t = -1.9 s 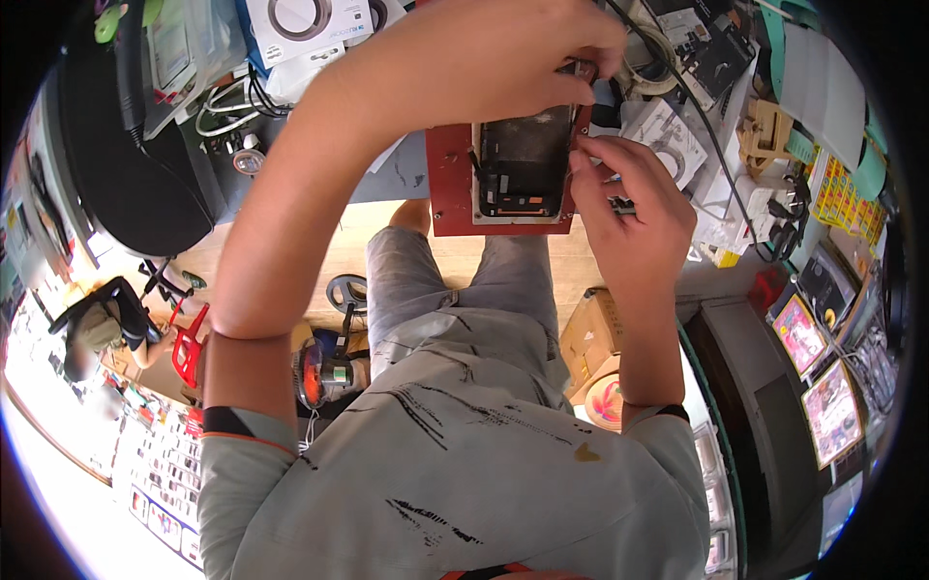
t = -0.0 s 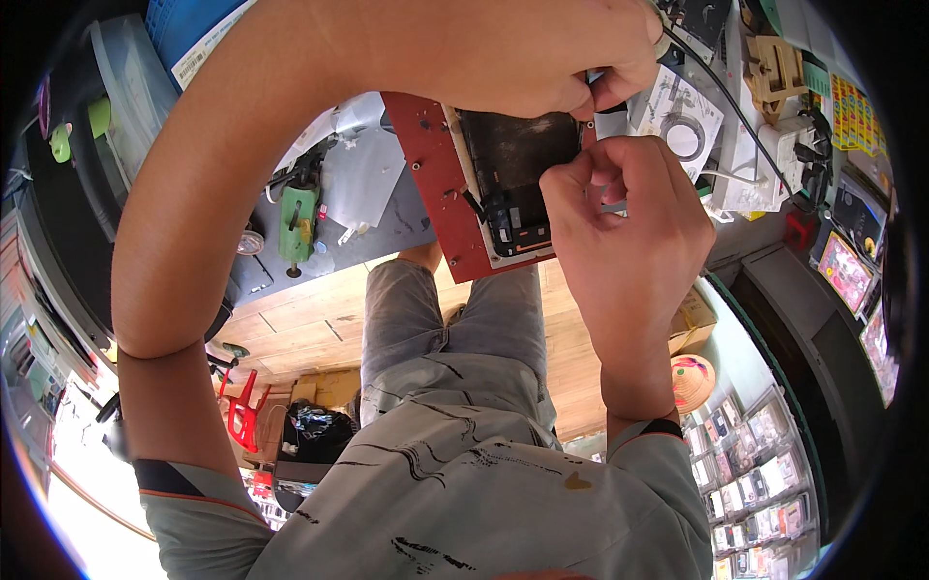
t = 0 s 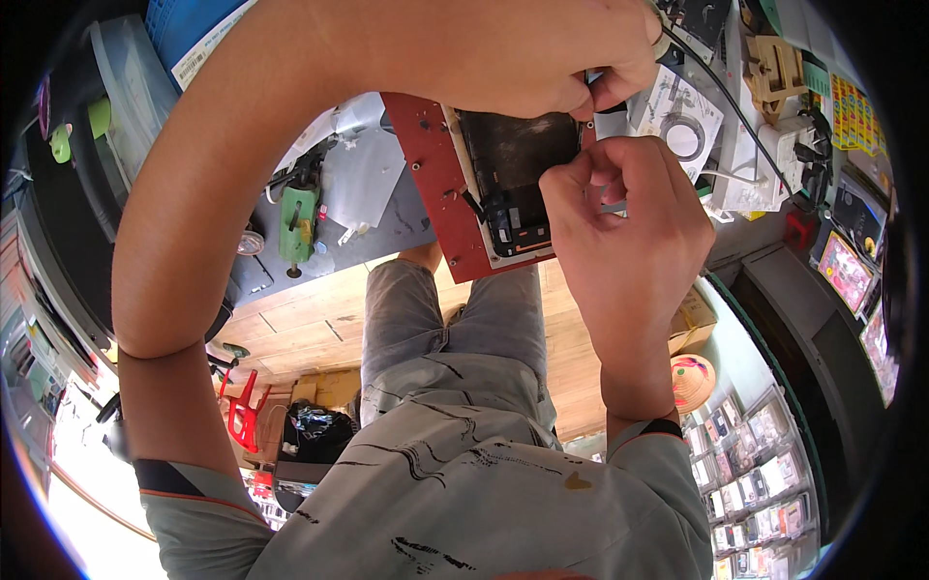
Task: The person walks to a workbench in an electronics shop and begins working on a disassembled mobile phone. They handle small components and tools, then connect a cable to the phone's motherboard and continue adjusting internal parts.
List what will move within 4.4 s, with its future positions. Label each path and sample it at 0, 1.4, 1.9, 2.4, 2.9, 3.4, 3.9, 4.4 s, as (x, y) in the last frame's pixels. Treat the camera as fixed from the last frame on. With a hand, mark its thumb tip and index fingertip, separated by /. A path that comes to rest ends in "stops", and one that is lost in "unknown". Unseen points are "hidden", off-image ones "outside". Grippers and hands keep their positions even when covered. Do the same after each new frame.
left hand: (587, 90)/(580, 86) (587, 90)/(579, 80) (592, 87)/(583, 77) (600, 103)/(583, 84) (598, 93)/(578, 82) (590, 86)/(577, 75) (593, 84)/(580, 82) (599, 86)/(593, 91)
right hand: (588, 162)/(606, 169) (596, 137)/(608, 141) (597, 139)/(610, 140) (599, 155)/(612, 147) (593, 140)/(607, 142) (593, 141)/(608, 142) (591, 150)/(606, 150) (590, 152)/(604, 146)

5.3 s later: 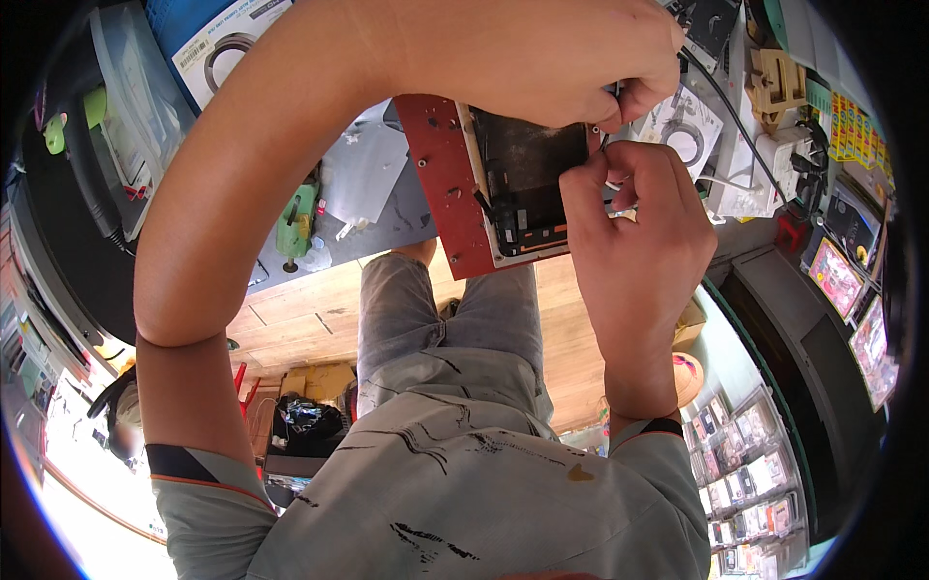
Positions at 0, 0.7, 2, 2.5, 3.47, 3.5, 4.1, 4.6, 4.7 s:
thin black cable: (604, 141) (607, 145) (592, 167) (594, 161) (605, 168) (603, 167) (599, 165) stops
left hand: (612, 104)/(604, 102) (612, 103)/(596, 98) (599, 135)/(609, 130) (581, 123)/(599, 124) (580, 123)/(583, 118) (576, 122)/(582, 118) (579, 146)/(557, 118) (579, 137)/(564, 123) (568, 124)/(552, 113)
right hand: (598, 162)/(611, 163) (604, 162)/(616, 167) (590, 185)/(607, 176) (594, 174)/(609, 168) stops

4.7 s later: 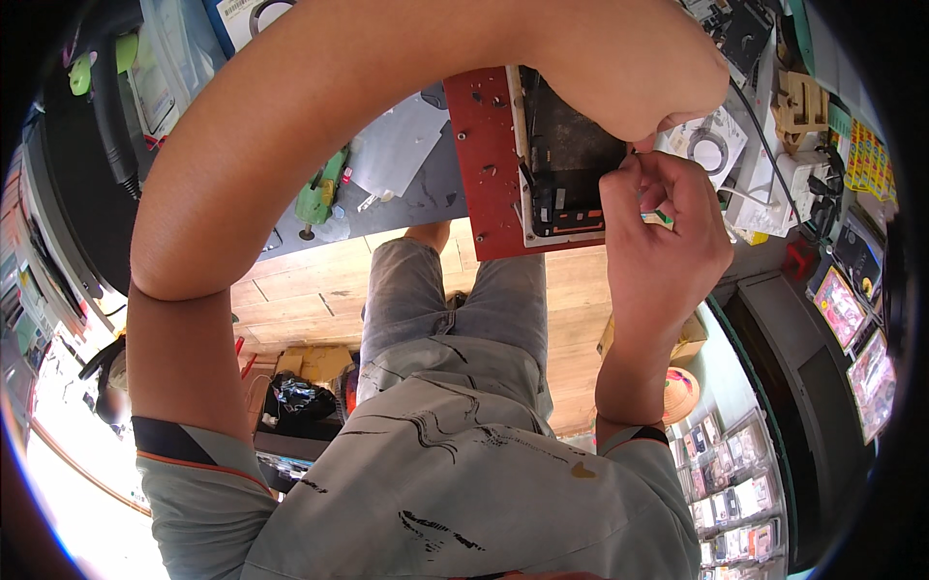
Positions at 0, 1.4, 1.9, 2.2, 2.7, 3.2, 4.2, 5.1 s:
thin black cable: (634, 151) (637, 148) (636, 146) (637, 148) (638, 149) (640, 148) (634, 165) (629, 178)
left hand: (616, 106)/(599, 97) (632, 117)/(611, 94) (631, 120)/(616, 95) (640, 125)/(626, 98) (654, 142)/(637, 110) (655, 139)/(641, 115) (648, 138)/(644, 119) (635, 130)/(623, 107)
right hand: (631, 166)/(647, 168) (634, 161)/(652, 165) (631, 161)/(652, 164) (632, 162)/(652, 165) (635, 164)/(656, 167) (639, 164)/(658, 168) (646, 170)/(663, 171) (621, 194)/(641, 186)

